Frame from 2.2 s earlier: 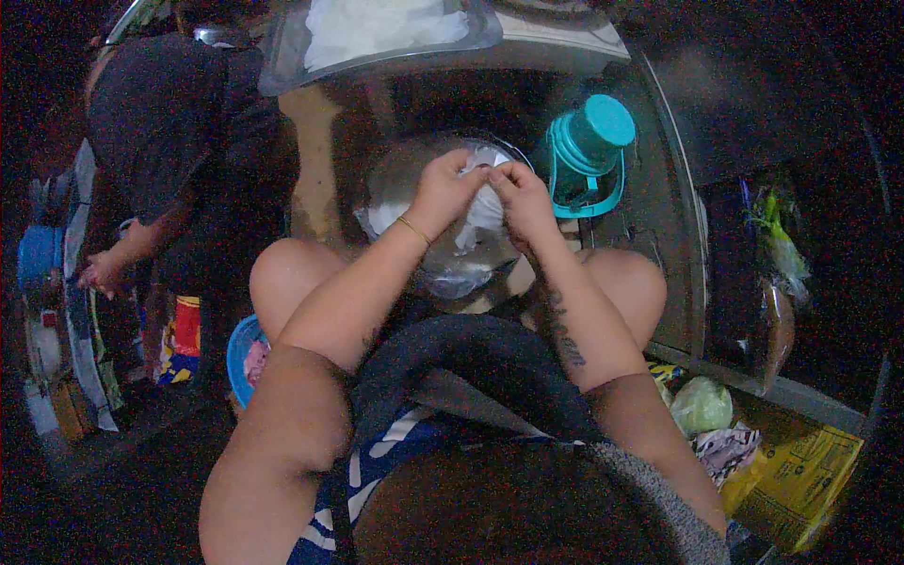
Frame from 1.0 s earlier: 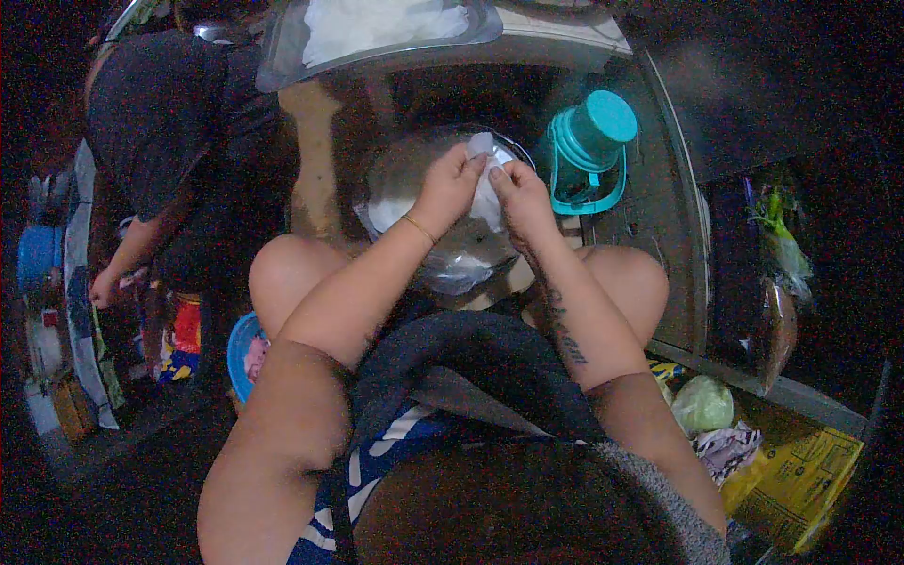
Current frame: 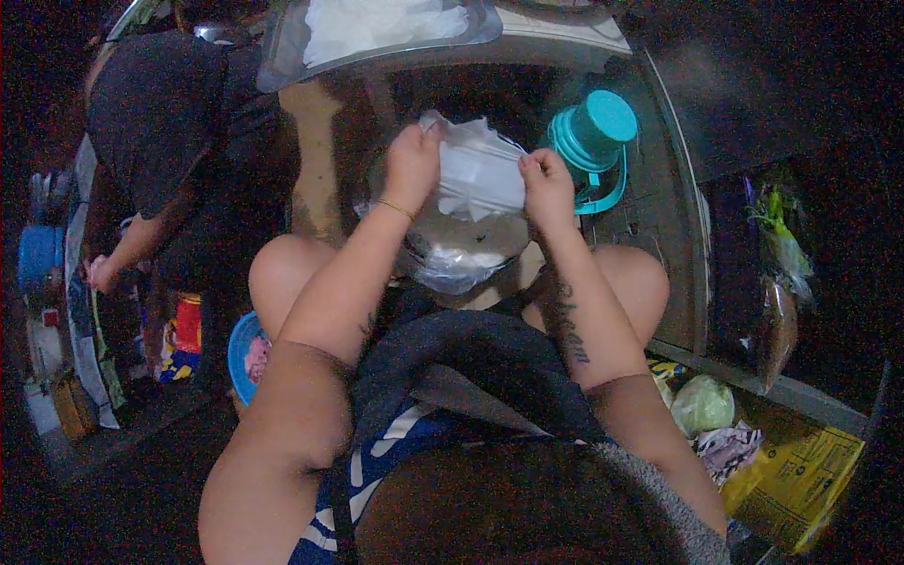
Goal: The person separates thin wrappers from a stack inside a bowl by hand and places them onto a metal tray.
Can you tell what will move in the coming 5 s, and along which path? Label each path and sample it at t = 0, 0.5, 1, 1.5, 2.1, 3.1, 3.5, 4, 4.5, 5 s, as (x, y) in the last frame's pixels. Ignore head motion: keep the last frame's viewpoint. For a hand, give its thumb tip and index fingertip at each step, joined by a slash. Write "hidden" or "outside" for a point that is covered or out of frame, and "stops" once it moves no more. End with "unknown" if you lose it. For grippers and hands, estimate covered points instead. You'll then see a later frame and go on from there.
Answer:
thin white wrapper: (479, 168) (472, 157) (464, 156) (464, 190) (467, 177) (468, 175) (465, 168) (464, 165) (480, 159) (489, 171)
left hand: (440, 127)/(429, 140) (405, 136)/(396, 135) (402, 118)/(391, 127) (472, 153)/(465, 158) (449, 138)/(447, 135) (464, 141)/(468, 131) (452, 128)/(447, 124) (452, 130)/(464, 124) (467, 184)/(464, 138) (476, 182)/(477, 135)
right hand: (522, 160)/(527, 164) (538, 152)/(538, 159) (535, 154)/(535, 149) (471, 191)/(470, 184) (485, 179)/(487, 181) (459, 210)/(466, 205) (467, 229)/(480, 211) (466, 211)/(476, 204) (468, 204)/(471, 181) (476, 200)/(466, 175)

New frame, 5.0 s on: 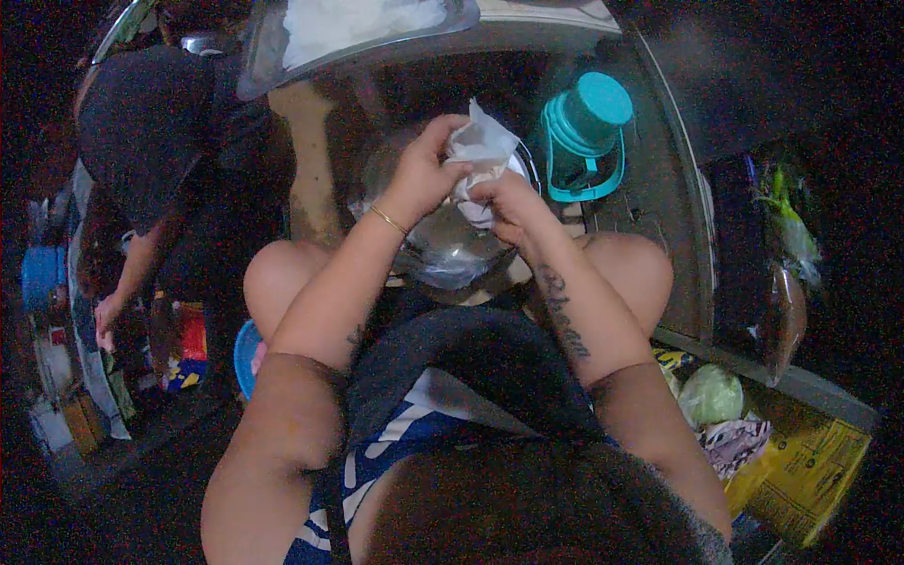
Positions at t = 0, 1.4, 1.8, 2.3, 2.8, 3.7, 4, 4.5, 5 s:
thin white wrapper: (482, 160) (450, 164) (488, 174) (460, 185) (433, 153) (367, 23) hidden hidden hidden
thin white wrapper: hidden hidden hidden hidden hidden (445, 198) (445, 198) (454, 193) (452, 140)
left hand: (468, 171)/(467, 123) (396, 152)/(424, 126) (378, 144)/(380, 122) (439, 157)/(455, 182) (436, 117)/(417, 115) (339, 3)/outside (438, 103)/(431, 90) (426, 218)/(426, 210) (405, 110)/(400, 117)
right hand: (469, 190)/(459, 165) (527, 189)/(533, 180) (507, 173)/(507, 176) (472, 182)/(453, 168) (494, 163)/(486, 156) (520, 150)/(516, 156) (533, 132)/(527, 139) (527, 147)/(523, 154) (531, 135)/(488, 134)

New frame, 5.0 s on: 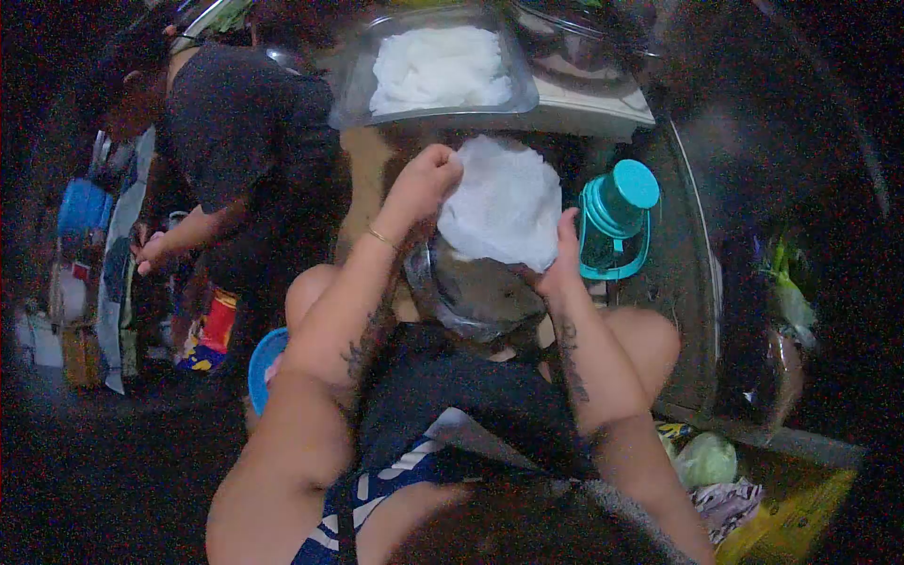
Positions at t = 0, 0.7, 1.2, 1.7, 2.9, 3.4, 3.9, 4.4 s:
thin white wrapper: (501, 202) (507, 199) (474, 206) (512, 217) (509, 222) (505, 227) (507, 249) (510, 244)
left hand: (464, 166)/(457, 172) (448, 168)/(441, 168) (467, 180)/(465, 185) (508, 240)/(505, 224) (504, 223)/(503, 222) (502, 225)/(496, 226) (508, 225)/(501, 229) (501, 221)/(492, 224)
right hand: (571, 207)/(531, 200) (547, 207)/(548, 193) (486, 234)/(505, 206) (517, 225)/(523, 211) (524, 226)/(523, 228) (517, 224)/(515, 222) (518, 229)/(517, 232) (531, 222)/(520, 225)

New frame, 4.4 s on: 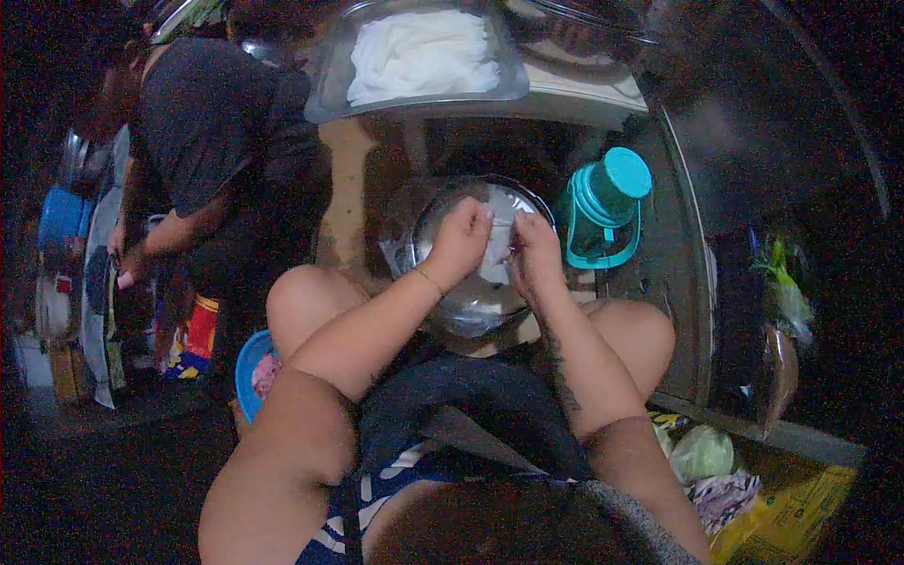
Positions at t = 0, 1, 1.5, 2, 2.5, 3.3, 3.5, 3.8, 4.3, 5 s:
left hand: (489, 215)/(480, 218) (460, 194)/(455, 205) (489, 215)/(484, 218) (493, 221)/(485, 223) (486, 212)/(481, 213) (496, 222)/(488, 225) (493, 216)/(488, 221) (492, 217)/(488, 220) (484, 210)/(480, 215) (474, 199)/(470, 208)
right hand: (519, 216)/(508, 219) (524, 224)/(518, 224) (505, 228)/(499, 223) (508, 227)/(507, 228) (509, 229)/(508, 227) (507, 221)/(502, 217) (514, 218)/(509, 215) (513, 218)/(510, 214) (525, 216)/(523, 216) (528, 217)/(517, 212)

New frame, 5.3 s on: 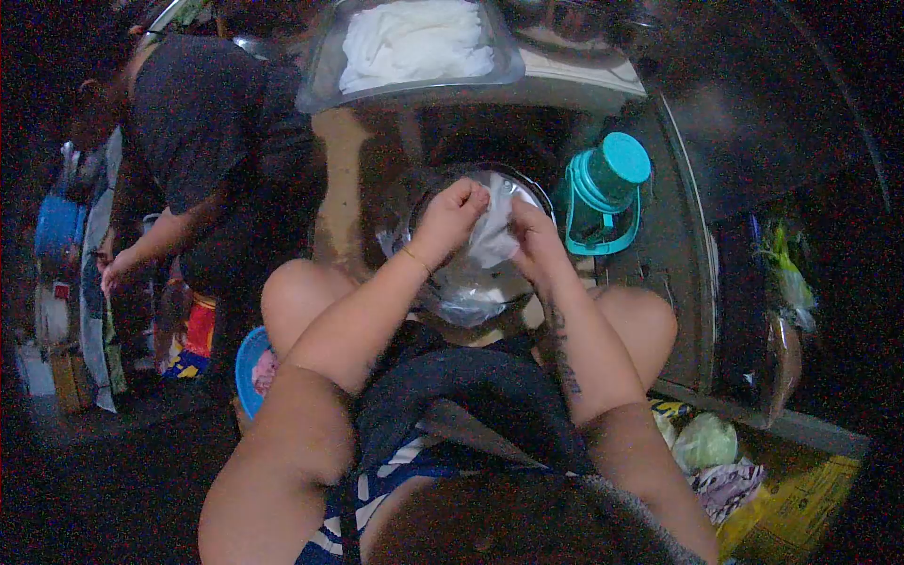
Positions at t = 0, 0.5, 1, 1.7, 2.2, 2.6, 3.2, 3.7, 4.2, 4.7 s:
thin white wrapper: (496, 223) (505, 217) (504, 230) (485, 227) (495, 223) (494, 207) (494, 200) (476, 212) (503, 206) (497, 201)
left hand: (485, 195)/(482, 203) (503, 215)/(497, 217) (500, 210)/(485, 206) (481, 188)/(476, 196) (473, 189)/(499, 207) (466, 192)/(453, 188) (441, 173)/(428, 171) (474, 171)/(465, 169) (484, 185)/(496, 200) (470, 178)/(480, 190)
right hand: (512, 200)/(498, 197) (516, 204)/(513, 204) (537, 196)/(537, 199) (523, 200)/(489, 208) (506, 210)/(506, 196) (516, 209)/(518, 198) (542, 198)/(539, 188) (485, 217)/(475, 208) (511, 208)/(514, 202) (525, 200)/(522, 189)

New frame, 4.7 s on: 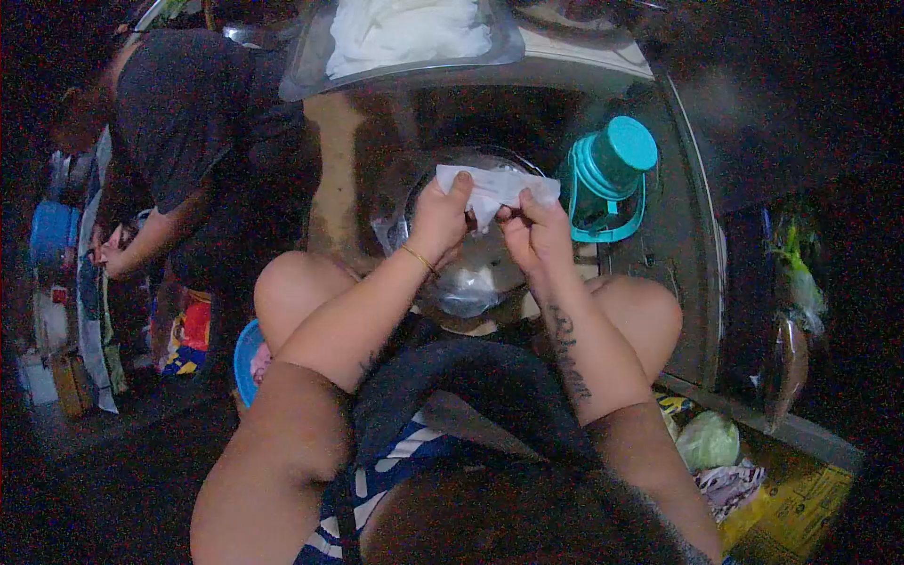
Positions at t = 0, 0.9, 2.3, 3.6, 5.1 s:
thin white wrapper: (494, 191) (480, 240) (509, 179) (515, 189) (510, 194)
left hand: (465, 167)/(476, 179) (482, 210)/(478, 194) (477, 189)/(468, 178) (495, 193)/(490, 184) (486, 192)/(478, 189)
right hand: (525, 189)/(522, 177) (470, 243)/(480, 218) (518, 194)/(528, 169) (513, 190)/(531, 178) (517, 205)/(534, 184)

